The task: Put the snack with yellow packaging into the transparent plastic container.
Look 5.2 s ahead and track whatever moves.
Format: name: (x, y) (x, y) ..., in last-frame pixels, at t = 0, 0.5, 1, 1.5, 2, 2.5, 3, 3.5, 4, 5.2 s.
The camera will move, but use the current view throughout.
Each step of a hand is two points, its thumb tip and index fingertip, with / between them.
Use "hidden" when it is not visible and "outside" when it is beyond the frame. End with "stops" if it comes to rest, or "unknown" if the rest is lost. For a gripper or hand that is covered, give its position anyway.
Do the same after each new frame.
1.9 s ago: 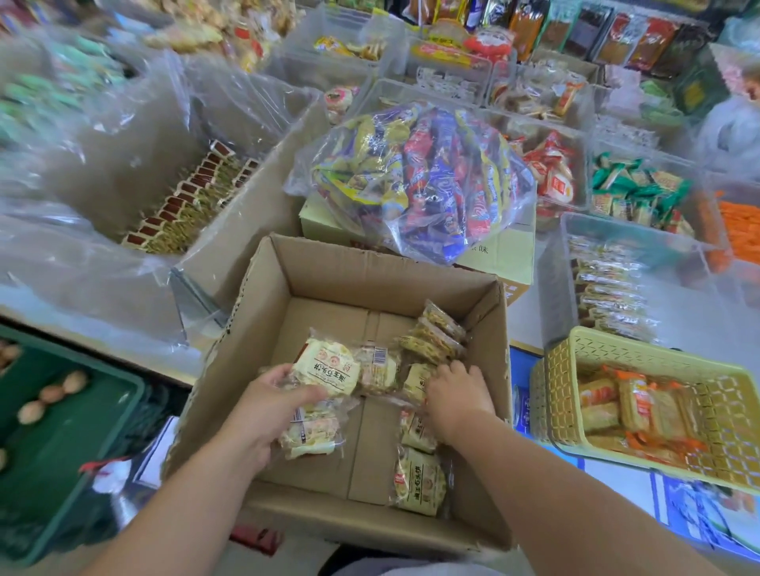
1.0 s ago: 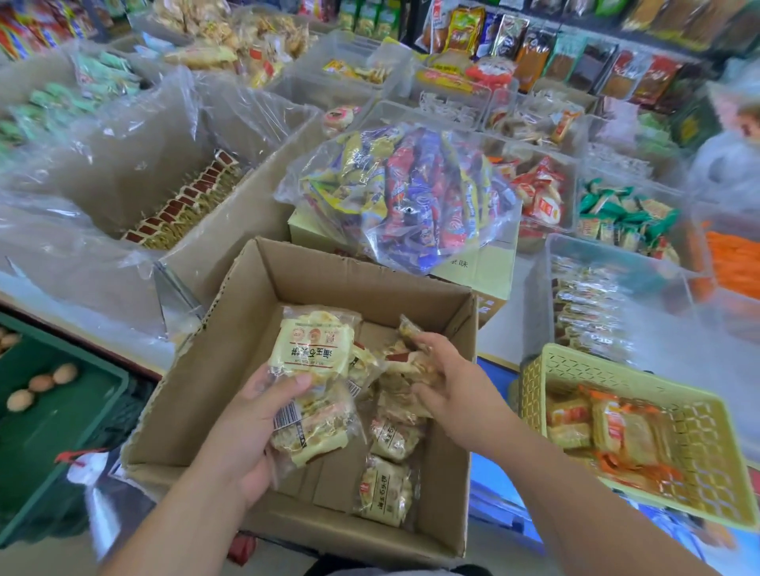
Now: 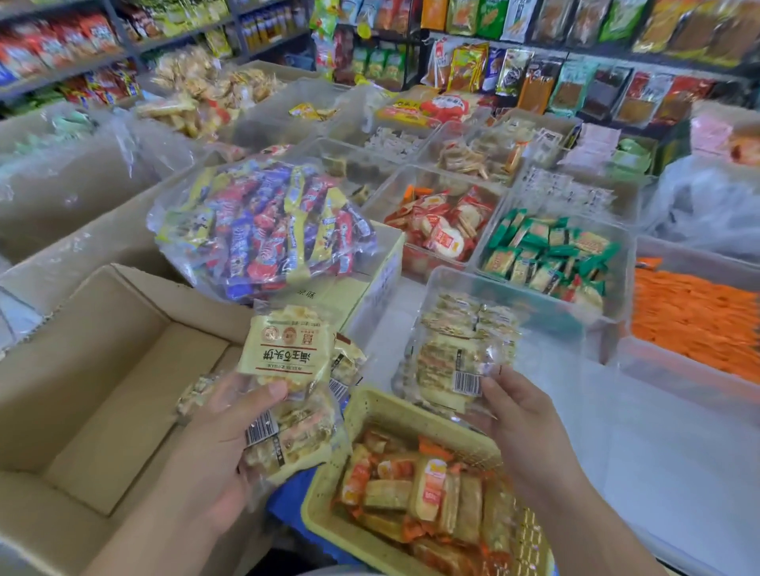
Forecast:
yellow snack packet: (451, 372) (471, 275) (444, 302) (458, 300) (458, 300) (458, 300) (458, 300) (458, 300) (458, 300) hidden
yellow snack packet: (346, 363) (410, 309) (384, 320) (413, 382) (455, 336) (462, 344) (483, 321) (460, 357) (487, 294) (440, 304)
yellow snack packet: (289, 347) (360, 290) (332, 303) (349, 349) (373, 345) (356, 335) (369, 320) (390, 323) (353, 307) (334, 310)
yellow snack packet: hidden hidden hidden hidden (426, 396) (402, 372) (414, 350) (405, 338) (397, 327) (380, 329)
yellow snack packet: (293, 433) (362, 363) (341, 380) (348, 445) (363, 427) (355, 414) (365, 391) (380, 395) (358, 376) (345, 377)
left hand: (283, 392)/(289, 359) (356, 325)/(355, 301) (323, 346)/(333, 317) (347, 369)/(367, 347) (352, 384)/(372, 367) (345, 374)/(358, 360) (365, 355)/(363, 345) (393, 355)/(383, 338) (355, 343)/(351, 333) (337, 342)/(338, 329)
right hand: (484, 378)/(469, 375) (488, 278)/(480, 270) (441, 310)/(442, 302) (414, 343)/(404, 333) (461, 341)/(481, 319) (483, 375)/(481, 351) (480, 347)/(499, 340) (449, 368)/(464, 348) (497, 309)/(505, 296) (443, 305)/(441, 297)

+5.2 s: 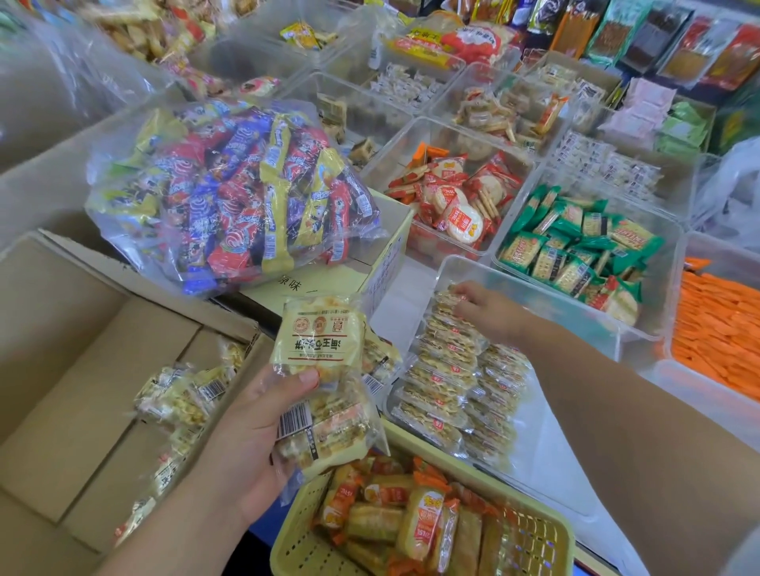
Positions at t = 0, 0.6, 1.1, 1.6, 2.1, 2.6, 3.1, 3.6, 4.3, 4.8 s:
yellow snack packet: (450, 303) (478, 305) (478, 305) (478, 305) hidden hidden hidden hidden hidden hidden
yellow snack packet: (318, 338) (379, 363) (447, 409) (515, 289) (459, 288) (454, 294) (471, 292) stops
yellow snack packet: (379, 360) hidden hidden (424, 357) (387, 345) (384, 339) (418, 376) (454, 398) (497, 376) (480, 258)
yellow snack packet: (329, 426) (367, 474) (409, 519) (372, 407) (346, 395) (342, 395) (361, 447) (374, 504) (364, 452) (352, 396)
left hand: (321, 380)/(324, 354) (388, 413)/(378, 372) (427, 384)/(433, 383) (351, 335)/(378, 343) (320, 335)/(344, 337) (310, 335)/(336, 333) (341, 373)/(370, 366) (400, 440)/(414, 427) (358, 386)/(368, 384) (330, 364)/(339, 348)
right hand: (454, 306)/(452, 293) (406, 443)/(446, 320) (419, 458)/(431, 369) (518, 296)/(518, 267) (470, 284)/(462, 273) (470, 298)/(462, 279) (428, 404)/(426, 366) (485, 433)/(481, 409) (519, 386)/(523, 366) (494, 264)/(492, 255)

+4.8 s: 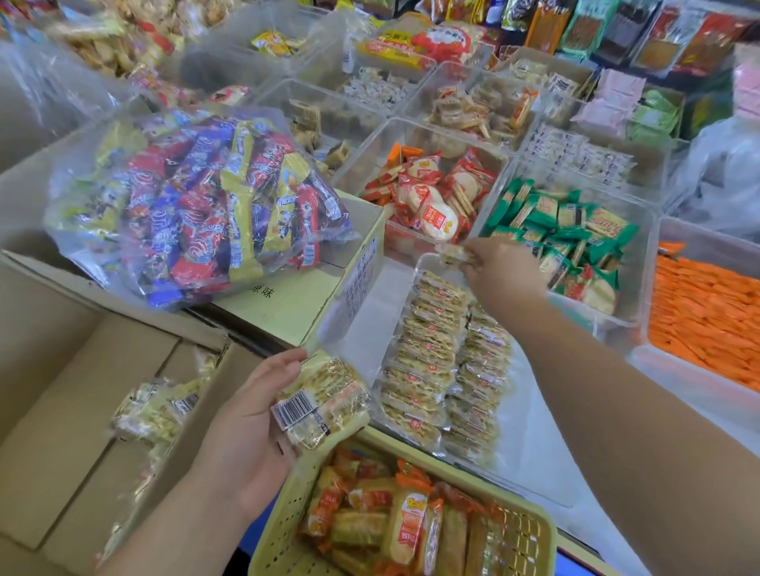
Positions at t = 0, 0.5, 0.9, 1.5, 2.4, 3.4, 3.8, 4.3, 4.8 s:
yellow snack packet: (452, 254) (432, 271) (455, 273) stops
yellow snack packet: (321, 401) (318, 389) (330, 411) (407, 509) (468, 452) (514, 463) (512, 467) (515, 472) (500, 464)
left hand: (296, 369)/(308, 353) (293, 382)/(302, 353) (310, 405)/(318, 370) (392, 478)/(397, 460) (442, 418)/(439, 420) (443, 476)/(452, 406) (440, 478)/(455, 412) stops
right hand: (466, 260)/(464, 251) (440, 281)/(439, 258) (392, 415)/(388, 339) (446, 481)/(441, 488) (519, 498)/(523, 450) (549, 466)/(545, 476) (507, 461)/(518, 486) (511, 473)/(525, 472) (505, 467)/(520, 482)

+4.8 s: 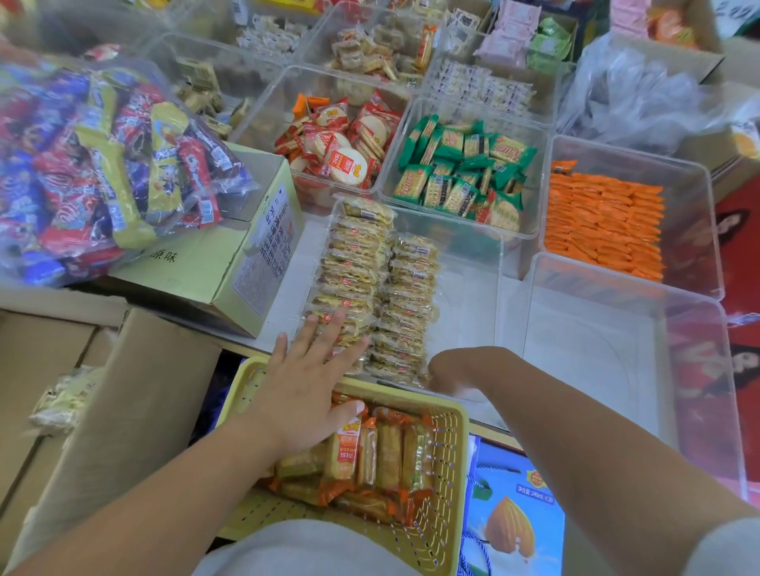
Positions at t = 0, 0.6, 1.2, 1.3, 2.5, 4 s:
yellow snack packet: (430, 380) hidden hidden hidden hidden (446, 384)
yellow snack packet: (64, 400) (64, 400) (86, 411) (102, 392) outside (319, 337)
yellow snack packet: hidden hidden (69, 401) (69, 401) outside (441, 360)
left hand: (363, 399)/(368, 332) (27, 444)/(37, 415) (60, 373)/(89, 375) (77, 379)/(107, 376) (2, 480)/outside (341, 379)/(327, 320)
right hand: (433, 381)/(448, 392) (101, 453)/(109, 408) (37, 483)/(38, 447) (42, 483)/(43, 446) (46, 428)/(62, 446) (470, 353)/(448, 350)

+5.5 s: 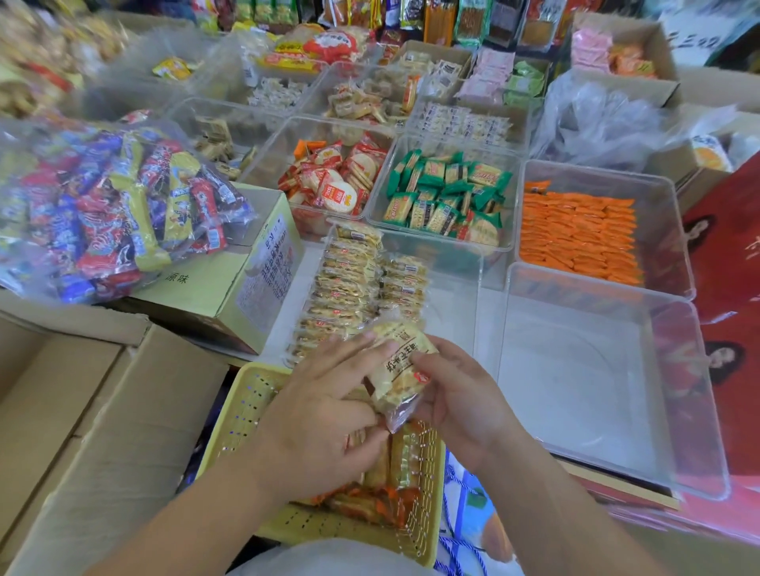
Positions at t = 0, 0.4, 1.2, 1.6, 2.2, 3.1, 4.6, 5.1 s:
yellow snack packet: (398, 365) (399, 371) (432, 331) (425, 361) (426, 373) (427, 363) stops
yellow snack packet: hidden hidden hidden hidden hidden outside (2, 526) (55, 485)
yellow snack packet: hidden hidden hidden hidden hidden (7, 507) (40, 502) (78, 457)
left hand: (384, 427)/(372, 431) (378, 356)/(386, 350) (377, 339)/(359, 297) (362, 368)/(346, 324) (361, 369)/(346, 324) (30, 459)/(25, 448) (57, 502)/(95, 460) (114, 444)/(126, 446)
right hand: (409, 357)/(395, 343) (415, 368)/(417, 331) (448, 331)/(446, 320) (453, 352)/(439, 349) (446, 364)/(446, 376) (25, 484)/(47, 437) (53, 481)/(57, 444) (65, 478)/(63, 439)

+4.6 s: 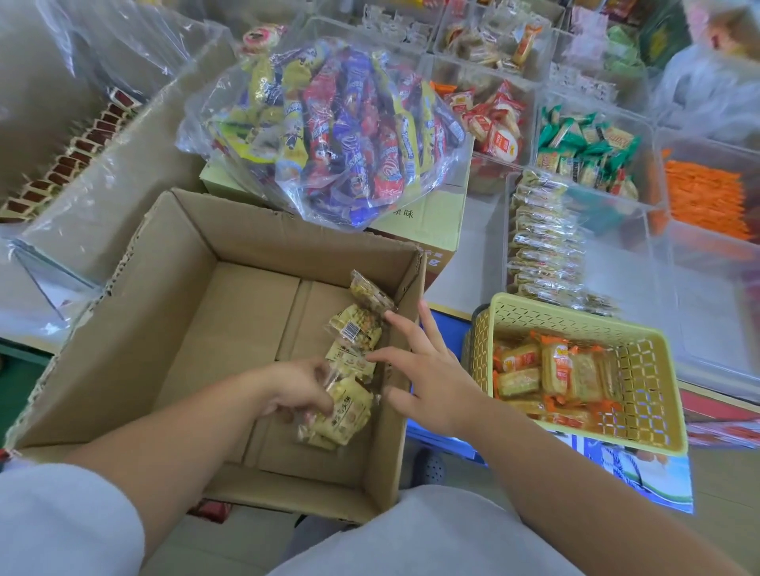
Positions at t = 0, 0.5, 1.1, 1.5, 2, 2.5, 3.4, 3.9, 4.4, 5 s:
yellow snack packet: (318, 430) (351, 397) (323, 420) (370, 447) outside outside (671, 332) (659, 339) (697, 335) (729, 335)
yellow snack packet: (346, 410) (363, 373) (345, 379) (378, 372) outside outside (648, 291) (635, 297) (677, 290) (702, 280)
yellow snack packet: (350, 361) (359, 352) (350, 350) (353, 308) (705, 329) (758, 338) (597, 290) (590, 298) hidden hidden
left hand: (328, 415)/(331, 381) (360, 366)/(362, 369) (352, 385)/(338, 371) (354, 374)/(340, 328) (700, 403)/(666, 359) outside/(679, 320) (584, 308)/(563, 295) (585, 313)/(554, 300) (618, 298)/(593, 290) (631, 304)/(641, 278)
right hand: (392, 388)/(366, 358) (391, 386)/(367, 355) (390, 387)/(372, 333) (425, 356)/(421, 284) (699, 331)/outside (749, 342)/outside (622, 277)/(613, 283) (614, 299)/(620, 304) (650, 277)/(623, 271) (666, 281)/(654, 276)

